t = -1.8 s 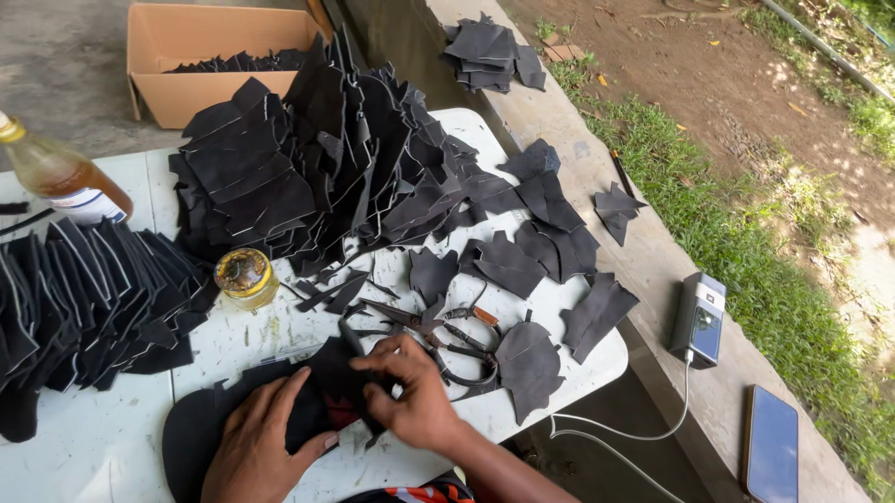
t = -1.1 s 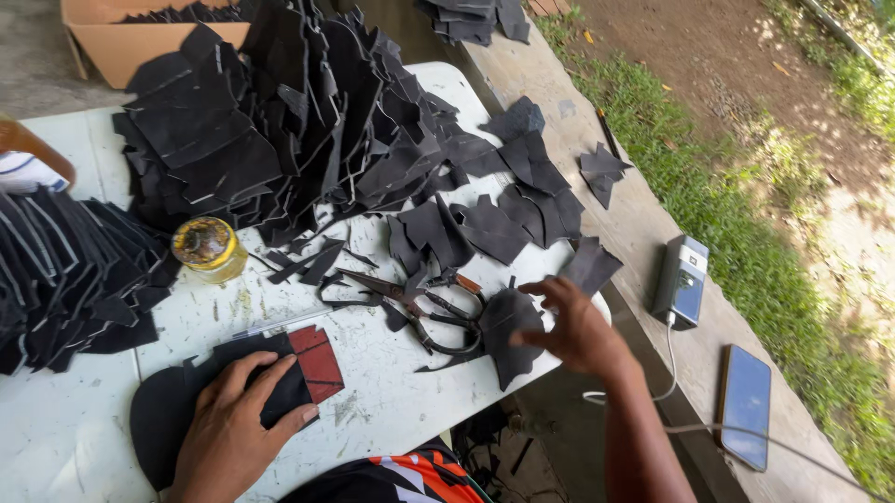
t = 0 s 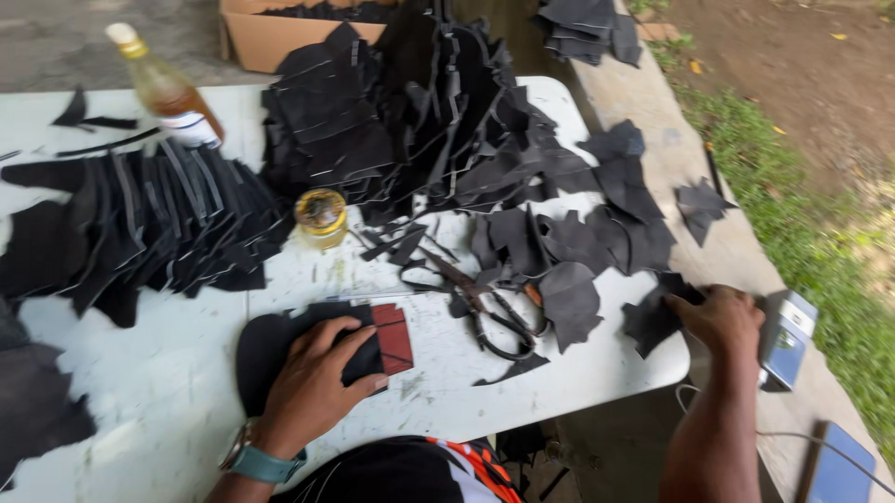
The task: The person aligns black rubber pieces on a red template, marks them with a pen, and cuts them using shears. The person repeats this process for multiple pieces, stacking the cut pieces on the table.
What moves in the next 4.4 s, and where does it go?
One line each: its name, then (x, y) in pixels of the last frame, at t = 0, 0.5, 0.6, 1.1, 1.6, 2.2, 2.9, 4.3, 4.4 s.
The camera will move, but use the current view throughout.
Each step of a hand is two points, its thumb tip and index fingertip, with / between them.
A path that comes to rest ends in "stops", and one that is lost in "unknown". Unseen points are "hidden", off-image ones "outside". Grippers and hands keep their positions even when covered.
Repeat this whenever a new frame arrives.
jagged black rubber scrap: (517, 243) (517, 243) (517, 243) (517, 243) (517, 243) (517, 243) (505, 239) (571, 254) (571, 259)
long black rubber scrap: (657, 314) (678, 329) (612, 365) (466, 406) (467, 381) (578, 345) (631, 331) stops
left hand: (382, 383)/(371, 327) (379, 373)/(371, 331) (376, 374)/(369, 336) (378, 375)/(372, 334) (377, 379)/(374, 338) (375, 373)/(365, 339) (368, 381)/(363, 345) (382, 375)/(373, 335) (384, 371)/(375, 330)
right hand: (668, 302)/(709, 287) (684, 268)/(676, 263) (594, 297)/(586, 288) (454, 369)/(451, 341) (438, 356)/(438, 328) (538, 316)/(551, 288) (516, 251)/(534, 247) (590, 273)/(599, 244) (598, 278)/(609, 240)

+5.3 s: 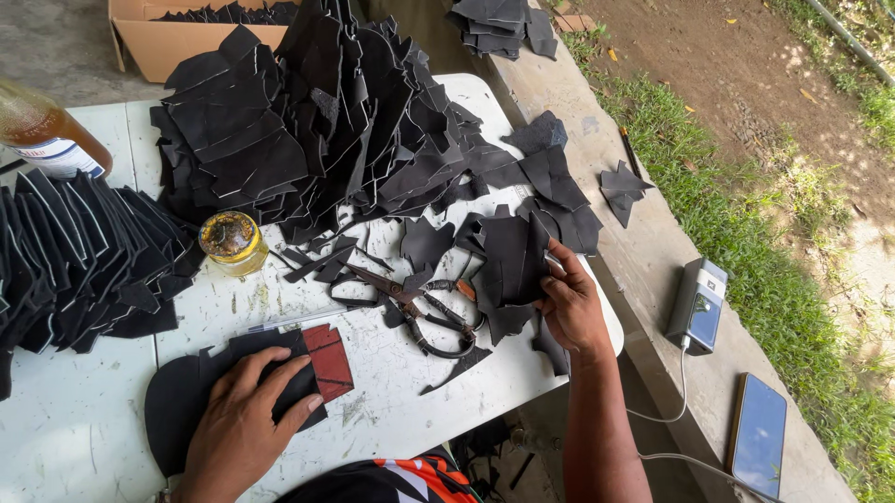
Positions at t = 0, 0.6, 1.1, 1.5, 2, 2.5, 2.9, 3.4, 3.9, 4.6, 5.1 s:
jagged black rubber scrap: (513, 258) (432, 310) (379, 319) (364, 342) (569, 294) (587, 296) (614, 299) stops
oval black rubber scrap: (505, 316) (505, 316) (505, 316) (505, 316) (505, 316) (540, 251) (611, 230) (600, 269) stops
small angular black rubber scrap: (512, 235) (512, 235) (512, 235) (512, 235) (512, 235) (512, 235) (512, 235) (505, 232) (583, 246) (729, 173) (477, 241)
right hand: (544, 280)/(540, 240) (469, 298)/(440, 273) (423, 299)/(412, 288) (420, 319)/(414, 308) (596, 290)/(603, 279) (551, 265)/(540, 254) (639, 246)/(628, 239) (513, 257)/(521, 228) (581, 248)/(578, 231) (723, 216)/(740, 193) (570, 227)/(604, 207)

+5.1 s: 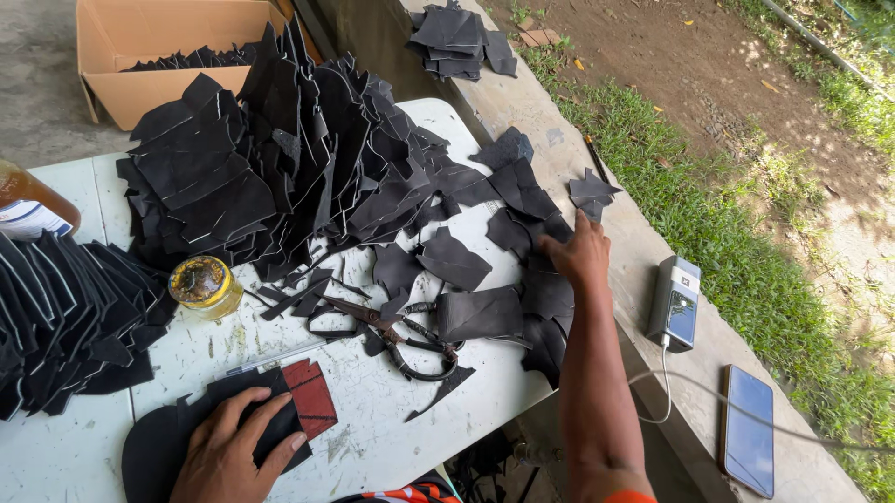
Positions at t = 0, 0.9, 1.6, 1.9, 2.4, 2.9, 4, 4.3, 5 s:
seamed black rubber piece with pointed corners: hidden hidden hidden hidden hidden (536, 216) (328, 406) (315, 410) (319, 400)
broad seamed black rubber scrap: (523, 190) (536, 241) (547, 237) (532, 260) (504, 276) stops
left hand: (295, 437)/(284, 394) (295, 434)/(283, 391) (298, 438)/(280, 400) (300, 436)/(285, 395) (297, 445)/(283, 399) (297, 442)/(284, 394) (273, 439)/(283, 413) (285, 443)/(295, 411) (276, 441)/(285, 401)
right hand: (541, 234)/(573, 212) (561, 246)/(566, 229) (571, 244)/(577, 238) (562, 261)/(562, 247) (500, 227)/(483, 202) (545, 226)/(540, 211) (355, 403)/(352, 384) (332, 420)/(334, 358) (350, 398)/(355, 354)

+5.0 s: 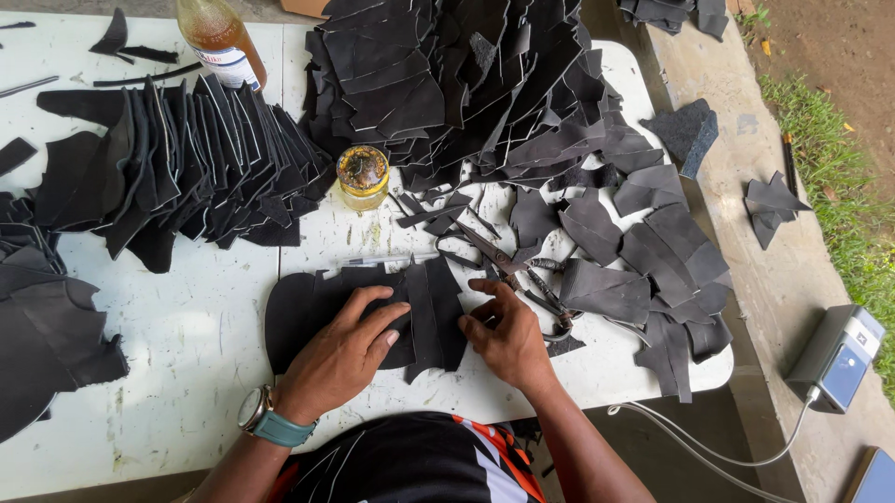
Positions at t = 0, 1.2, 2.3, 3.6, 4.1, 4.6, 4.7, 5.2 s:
seamed black rubber piece with pointed corners: (434, 316) (421, 313) (421, 308) (412, 296) (422, 306) stops
left hand: (393, 337)/(404, 306) (400, 337)/(397, 301) (407, 339)/(405, 303) (297, 301)/(283, 273) (396, 336)/(389, 312) (396, 339)/(387, 315) (396, 339)/(388, 313) (395, 339)/(390, 300)
right hand: (461, 323)/(472, 285) (444, 345)/(457, 303) (431, 366)/(438, 305) (415, 372)/(405, 328) (437, 365)/(463, 315) (445, 348)/(452, 306) (445, 348)/(455, 301) (449, 349)/(460, 304)

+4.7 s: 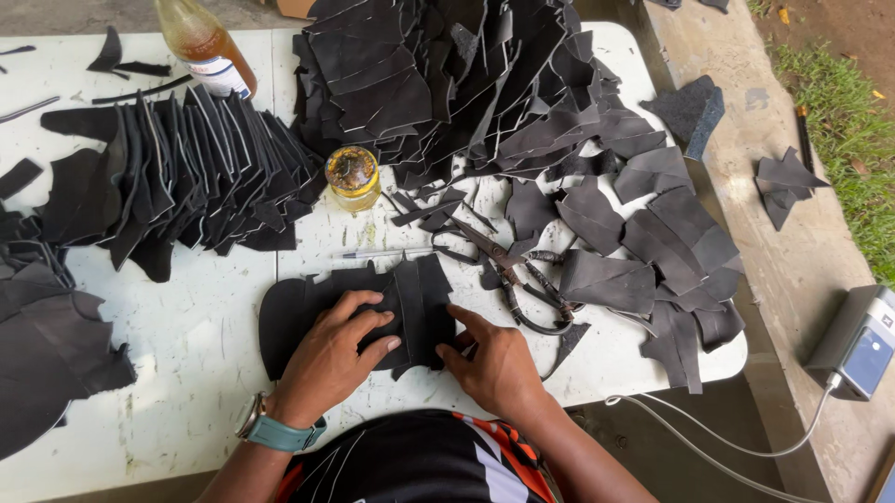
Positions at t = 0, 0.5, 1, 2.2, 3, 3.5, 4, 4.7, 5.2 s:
metal shears: (508, 267) (508, 267) (508, 267) (508, 267) (508, 267) (508, 275) (578, 287) (480, 313) (473, 304)
clear ballpoint pen: (382, 253) (382, 253) (382, 253) (415, 289) (477, 352) (499, 352) stops
seamed black rubber piece with pointed corners: (420, 312) (423, 314) (416, 315) (414, 329) (423, 315) (423, 345) (449, 269) (443, 161) (444, 161)
left hand: (396, 343)/(389, 318) (396, 343)/(391, 305) (396, 343)/(385, 322) (404, 364)/(386, 295) (398, 374)/(397, 295) (440, 311)/(445, 317) (442, 269)/(455, 233) (467, 218)/(458, 154) (469, 214)/(462, 154)
right hand: (444, 351)/(455, 304) (449, 352)/(460, 307) (428, 311)/(430, 290) (407, 298)/(401, 282) (457, 378)/(458, 358) (540, 309)/(546, 285) (553, 324)/(557, 315) (444, 333)/(453, 315) (444, 318)/(452, 339)

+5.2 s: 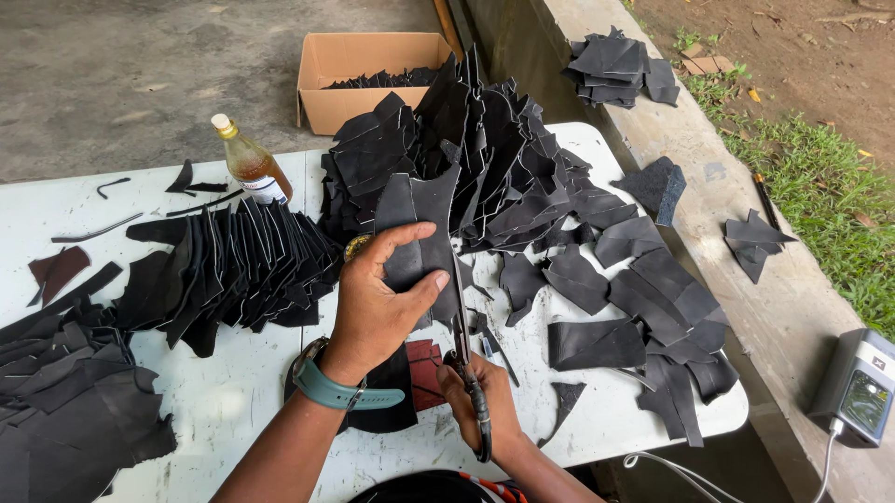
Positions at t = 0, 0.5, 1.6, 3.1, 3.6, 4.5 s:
metal shears: (466, 356) (473, 352) (487, 341) (528, 355) stops
large rounded black rubber panel: (366, 391) (366, 391) (366, 391) (239, 396) (192, 419) (156, 275)
seamed black rubber piece with pointed corners: (417, 235) (433, 257) (451, 307) (382, 358) (374, 347) (222, 247)
left hand: (442, 275)/(430, 228) (457, 298)/(448, 252) (468, 299)/(461, 256) (344, 333)/(336, 319) (334, 332)/(317, 315) (223, 249)/(218, 217)
right hand: (443, 372)/(453, 391) (448, 364)/(454, 366) (458, 358)/(459, 362) (402, 346)/(385, 335) (405, 363)/(398, 323) (372, 399)/(358, 361)

